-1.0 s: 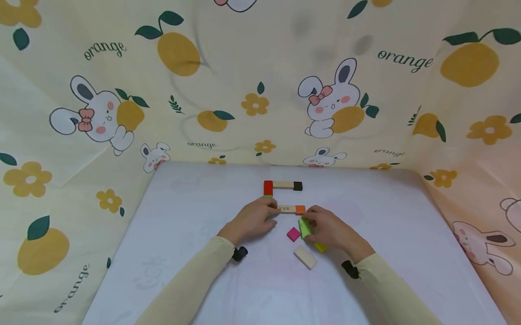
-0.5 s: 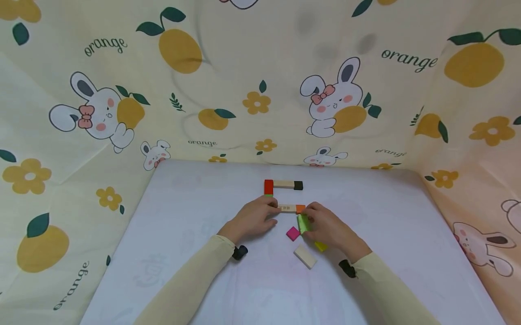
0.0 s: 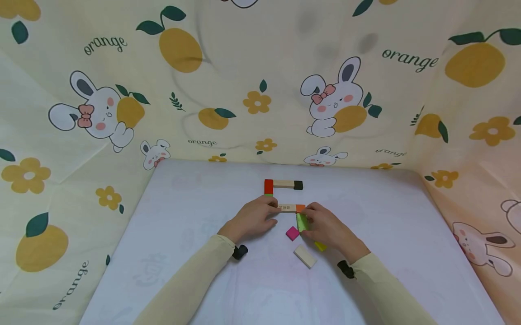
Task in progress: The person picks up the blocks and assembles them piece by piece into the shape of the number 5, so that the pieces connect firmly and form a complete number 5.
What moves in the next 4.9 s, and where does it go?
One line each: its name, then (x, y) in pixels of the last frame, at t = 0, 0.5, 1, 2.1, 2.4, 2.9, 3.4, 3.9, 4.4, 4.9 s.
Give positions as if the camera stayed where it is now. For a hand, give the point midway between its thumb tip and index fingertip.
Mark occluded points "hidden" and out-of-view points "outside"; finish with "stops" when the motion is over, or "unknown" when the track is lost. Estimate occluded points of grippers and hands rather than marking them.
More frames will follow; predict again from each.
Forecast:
yellow rectangular block: (321, 246) (321, 246) (321, 246) (321, 246) (321, 246) (321, 246) (327, 242) (311, 240) (303, 237) (300, 242)
left hand: (284, 216) (284, 216) (284, 215) (287, 213) (309, 228) (328, 246) (323, 245) (308, 241) (300, 238) (296, 243)
right hand: (305, 225) (306, 224) (306, 214) stops

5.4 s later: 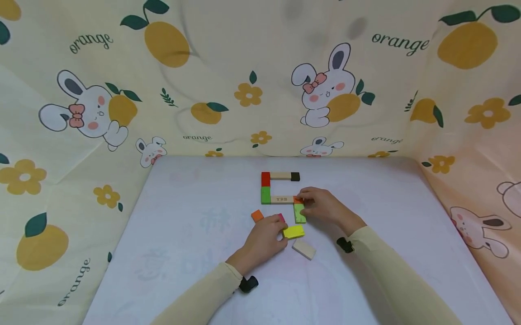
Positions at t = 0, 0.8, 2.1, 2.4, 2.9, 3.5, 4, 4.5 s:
plain wooden rectangular block: (304, 248) (304, 248) (307, 250) (307, 251) (286, 236) (274, 236) stops
left hand: (292, 234) (294, 235) (310, 247) (310, 247) (290, 235) (279, 234) stops

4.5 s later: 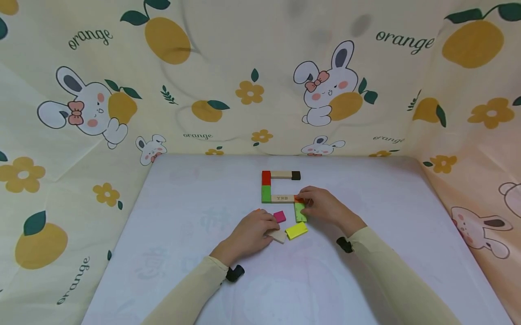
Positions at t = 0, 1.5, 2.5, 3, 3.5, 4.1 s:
pink square block: (279, 217) (279, 217) (279, 217) (279, 217) (276, 211) (260, 210)
left hand: (282, 234) (269, 220) (275, 216) (286, 216) (283, 213) (265, 210)

